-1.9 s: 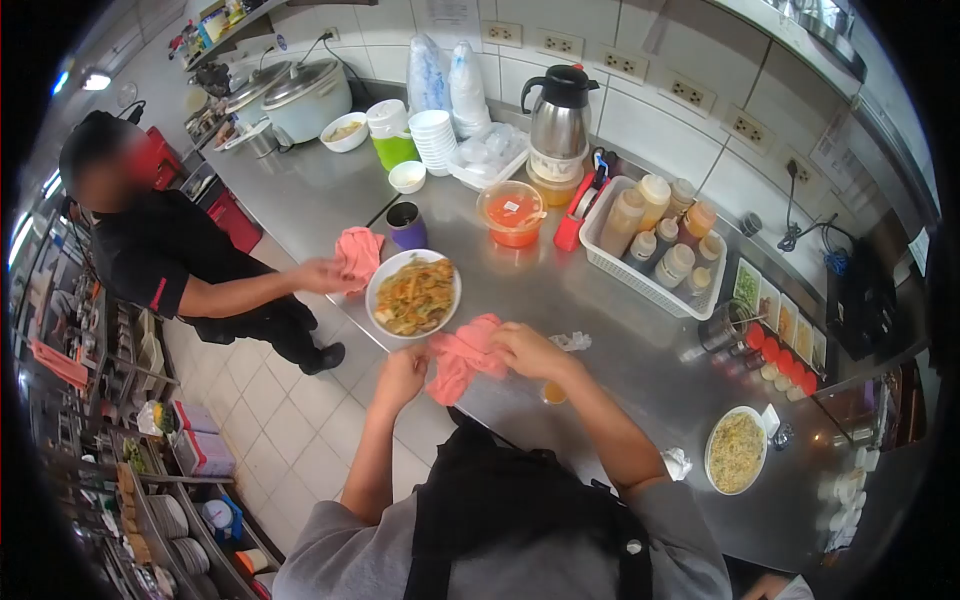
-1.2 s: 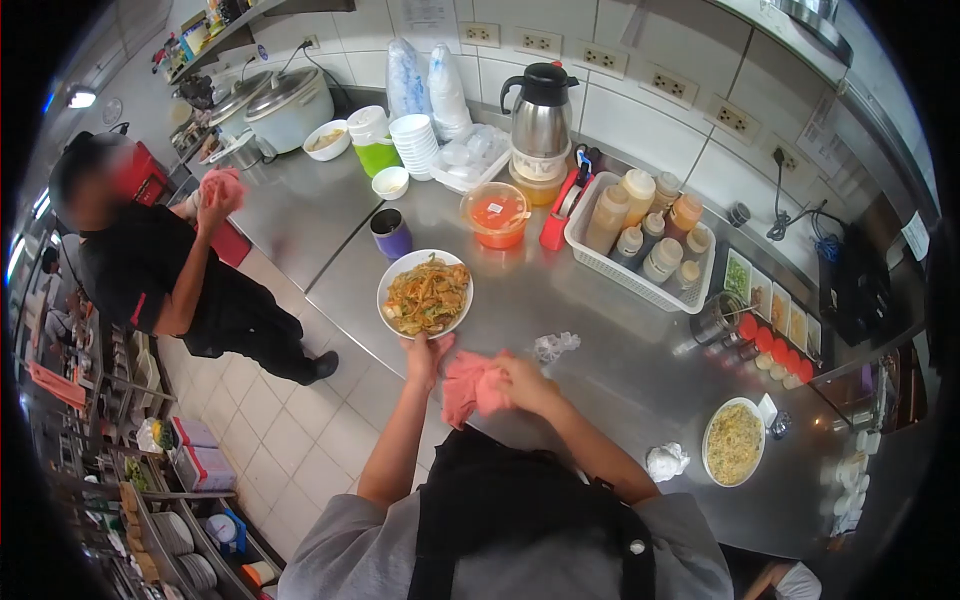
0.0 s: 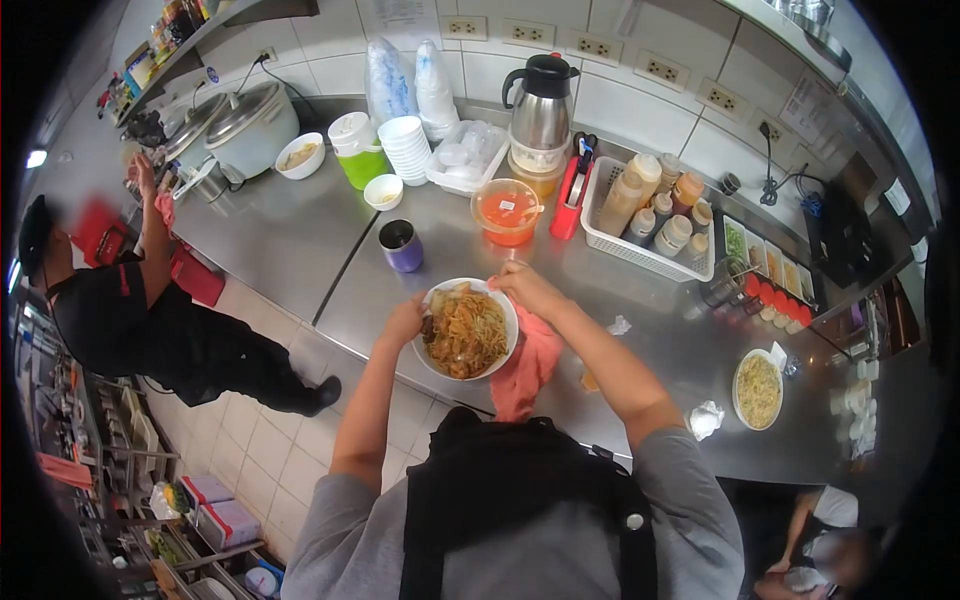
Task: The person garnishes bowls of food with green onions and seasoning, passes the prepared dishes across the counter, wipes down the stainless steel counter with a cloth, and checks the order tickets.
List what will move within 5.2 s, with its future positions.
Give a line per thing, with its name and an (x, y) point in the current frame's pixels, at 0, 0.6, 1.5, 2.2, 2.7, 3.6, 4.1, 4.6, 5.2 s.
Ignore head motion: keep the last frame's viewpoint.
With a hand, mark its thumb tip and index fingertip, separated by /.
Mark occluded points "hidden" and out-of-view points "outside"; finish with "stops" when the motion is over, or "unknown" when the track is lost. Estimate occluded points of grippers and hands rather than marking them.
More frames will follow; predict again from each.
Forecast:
white bowl of stir-fried noodles: (465, 328) (467, 330) (467, 326) (480, 312) (499, 292) stops
pink cloth: (526, 360) (520, 385) (518, 389) (515, 383) (527, 378) (557, 367) stops
small metal tongs: hidden hidden hidden hidden (806, 285) (806, 285) (807, 294) (823, 298) (616, 357)
left hand: (425, 307)/(425, 290) (424, 305)/(426, 290) (420, 320)/(424, 305) (446, 338)/(450, 326) (490, 355)/(482, 341) (594, 332)/(597, 315) (577, 376)/(558, 349) (588, 371)/(570, 341) (545, 386)/(534, 357)
right hand: (499, 284)/(497, 287) (516, 355)/(508, 354) (515, 358)/(511, 354) (526, 346)/(524, 332) (544, 394)/(541, 379) (796, 301)/(794, 301) (807, 302)/(810, 301) (829, 296)/(824, 300) (629, 379)/(631, 358)

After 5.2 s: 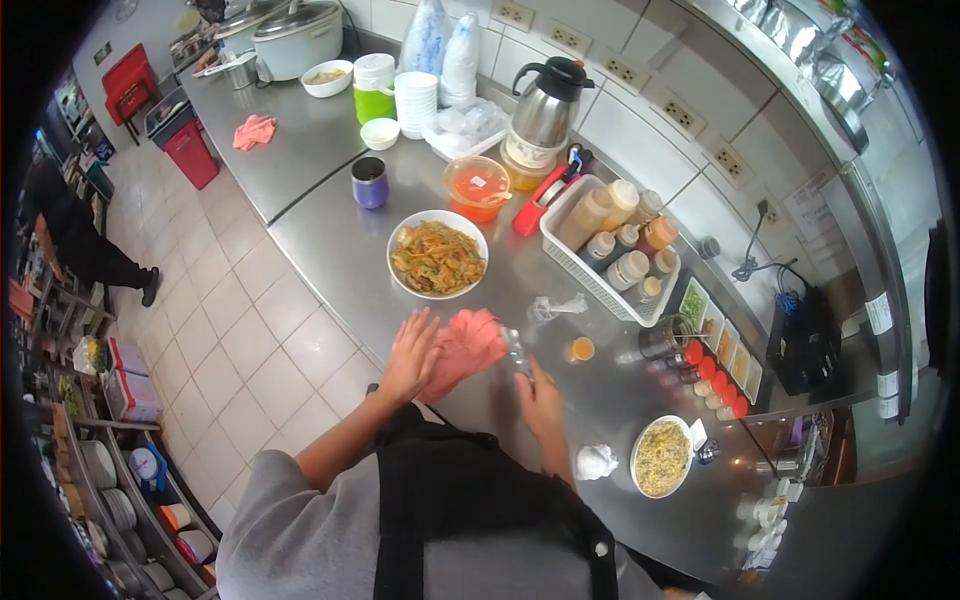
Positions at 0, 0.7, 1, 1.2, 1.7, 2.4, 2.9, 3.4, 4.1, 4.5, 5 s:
small metal tongs: (518, 354) (493, 303) (485, 283) (484, 279) (468, 233) (444, 232) (456, 225) (452, 245) (471, 261) (461, 262) (409, 240)
left hand: (436, 351)/(435, 319) (301, 393)/(300, 386) (306, 437)/(307, 435) (311, 419)/(312, 417) (314, 409)/(315, 405) (315, 400)/(316, 396) (314, 421)/(315, 416) (316, 406)/(317, 401) (314, 420)/(317, 416) stops
right hand: (520, 380)/(533, 362) (502, 316)/(510, 298) (492, 301)/(502, 281) (492, 297)/(500, 279) (476, 243)/(483, 228) (454, 247)/(458, 231) (471, 231)/(474, 220) (469, 253)/(468, 239) (485, 269)/(493, 264) (473, 265)/(485, 264) (419, 236)/(423, 235)

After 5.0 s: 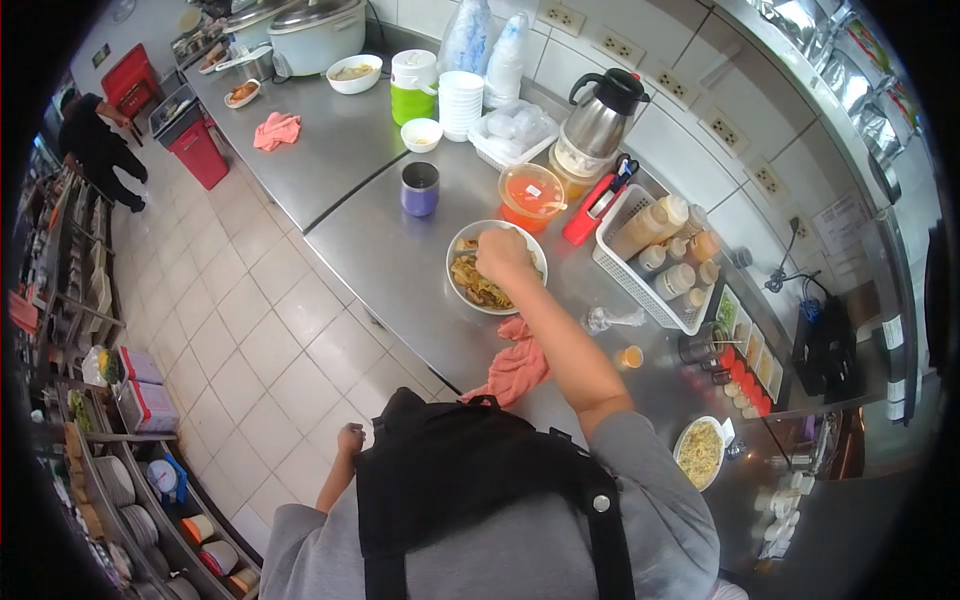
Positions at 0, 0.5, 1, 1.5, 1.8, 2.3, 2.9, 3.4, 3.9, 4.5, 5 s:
small metal tongs: (474, 255) (516, 234) (477, 283) (515, 251) (515, 254) (504, 302) (509, 265) (487, 302) (526, 266) (500, 296) (527, 272)
right hand: (488, 252)/(491, 250) (534, 242)/(534, 235) (494, 287)/(495, 277) (532, 267)/(532, 253) (534, 268)/(535, 253) (522, 309)/(521, 296) (526, 278)/(529, 264) (504, 312)/(509, 304) (540, 279)/(543, 265) (516, 306)/(519, 302) (540, 287)/(544, 274)

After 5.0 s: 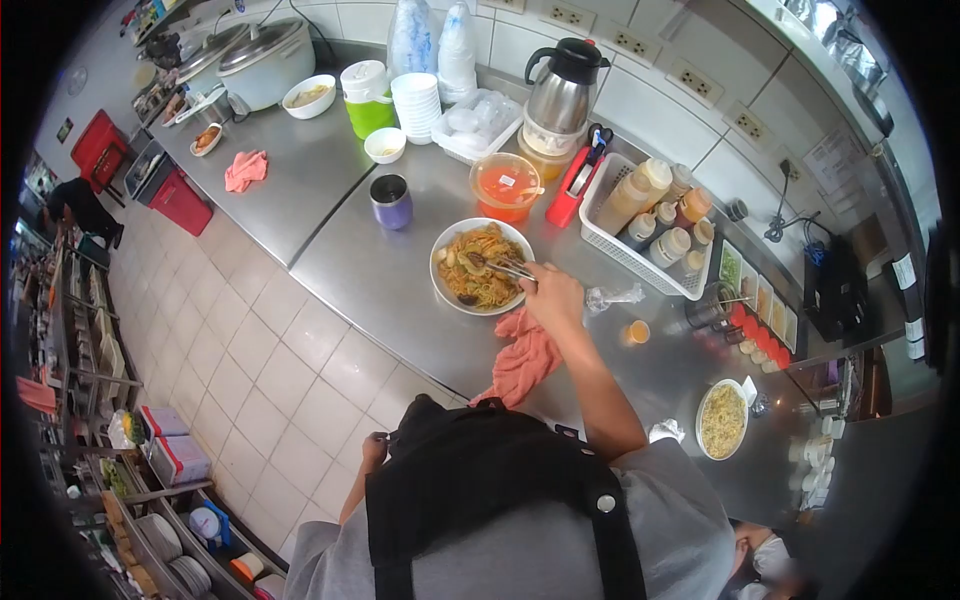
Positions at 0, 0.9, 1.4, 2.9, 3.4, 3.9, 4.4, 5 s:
small metal tongs: (510, 268) (506, 295) (517, 264) (522, 245) (531, 288) (495, 278) (458, 263) (786, 346)
left hand: (384, 440)/(385, 435) (382, 443)/(385, 439) (385, 447)/(386, 444) (389, 449)/(385, 447) (387, 440)/(387, 437) (390, 441)/(389, 441) (387, 437)/(387, 434) (363, 391)/(361, 379)
right hand: (526, 283)/(528, 268) (521, 303)/(524, 296) (534, 275)/(534, 263) (537, 256)/(544, 250) (545, 296)/(548, 292) (508, 287)/(512, 278) (471, 266)/(476, 261) (781, 349)/(779, 351)

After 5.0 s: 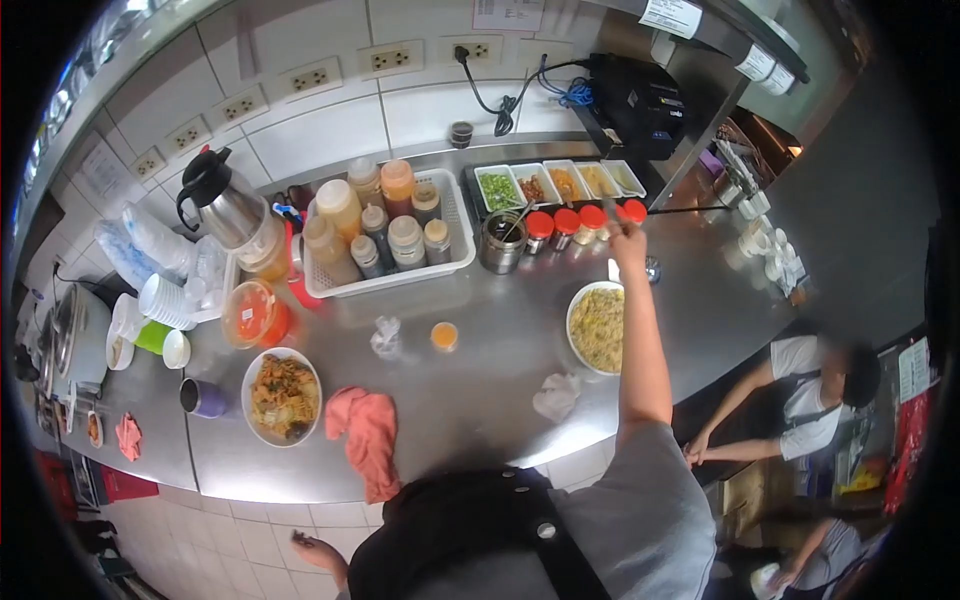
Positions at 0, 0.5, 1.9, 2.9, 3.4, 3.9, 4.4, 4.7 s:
white bowl of stir-fried noodles: (282, 397) (282, 397) (310, 394) (321, 400) (345, 398) (347, 406) (364, 418) (369, 420)
pink cloth: (365, 435) (365, 435) (267, 478) (286, 441) (289, 467) stops
small metal tongs: (612, 211) (624, 177) hidden hidden hidden hidden hidden hidden
left hand: (306, 539)/(298, 531) (345, 468)/(338, 462) (282, 451)/(281, 450) (275, 389)/(264, 377) (329, 447)/(316, 440) (296, 418)/(281, 412) (311, 425)/(294, 413) (318, 427)/(299, 406)
right hand: (607, 220)/(610, 221) (617, 182)/(621, 180) (343, 408)/(346, 402) (356, 392)/(357, 382) (383, 415)/(382, 395) (385, 400)/(376, 376) (410, 398)/(406, 386) (413, 428)/(404, 405)

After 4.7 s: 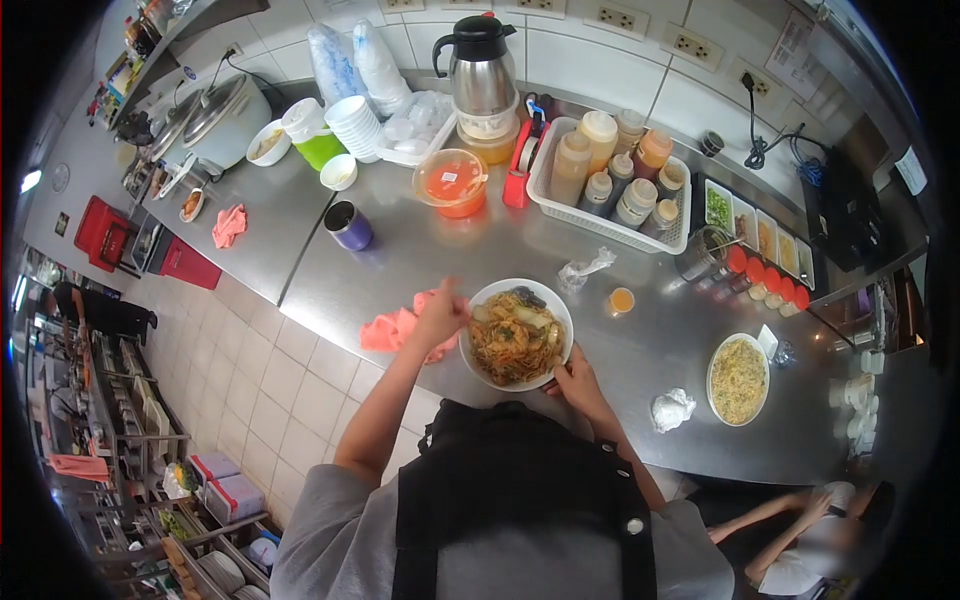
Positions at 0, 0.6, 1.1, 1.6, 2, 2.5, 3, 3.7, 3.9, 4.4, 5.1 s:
white bowl of stir-fried noodles: (516, 334) (525, 330) (579, 338) (611, 337) stops
pink cloth: (402, 330) (416, 323) (441, 330) (572, 388) (516, 376) (510, 357) stops
small metal condiment spoon: hidden hidden (748, 221) (748, 221) (748, 221) (751, 216) (755, 211) (751, 217) (743, 223) (751, 229) (769, 238)
left hand: (468, 313)/(461, 285) (472, 321)/(466, 296) (461, 337)/(455, 321) (554, 378)/(551, 376) (497, 376)/(494, 363) (494, 377)/(491, 364) (492, 372)/(491, 360) (490, 369)/(489, 355) (490, 370)/(489, 355) (493, 369)/(491, 355) (493, 362)/(492, 349)
right hand: (558, 364)/(561, 339) (577, 351)/(578, 334) (633, 355)/(630, 341) (592, 391)/(588, 378) (744, 281)/(735, 269) (733, 235)/(735, 232) (770, 210)/(770, 203) (763, 221)/(762, 220) (756, 223)/(754, 225) (768, 233)/(765, 238) (787, 250)/(779, 246)

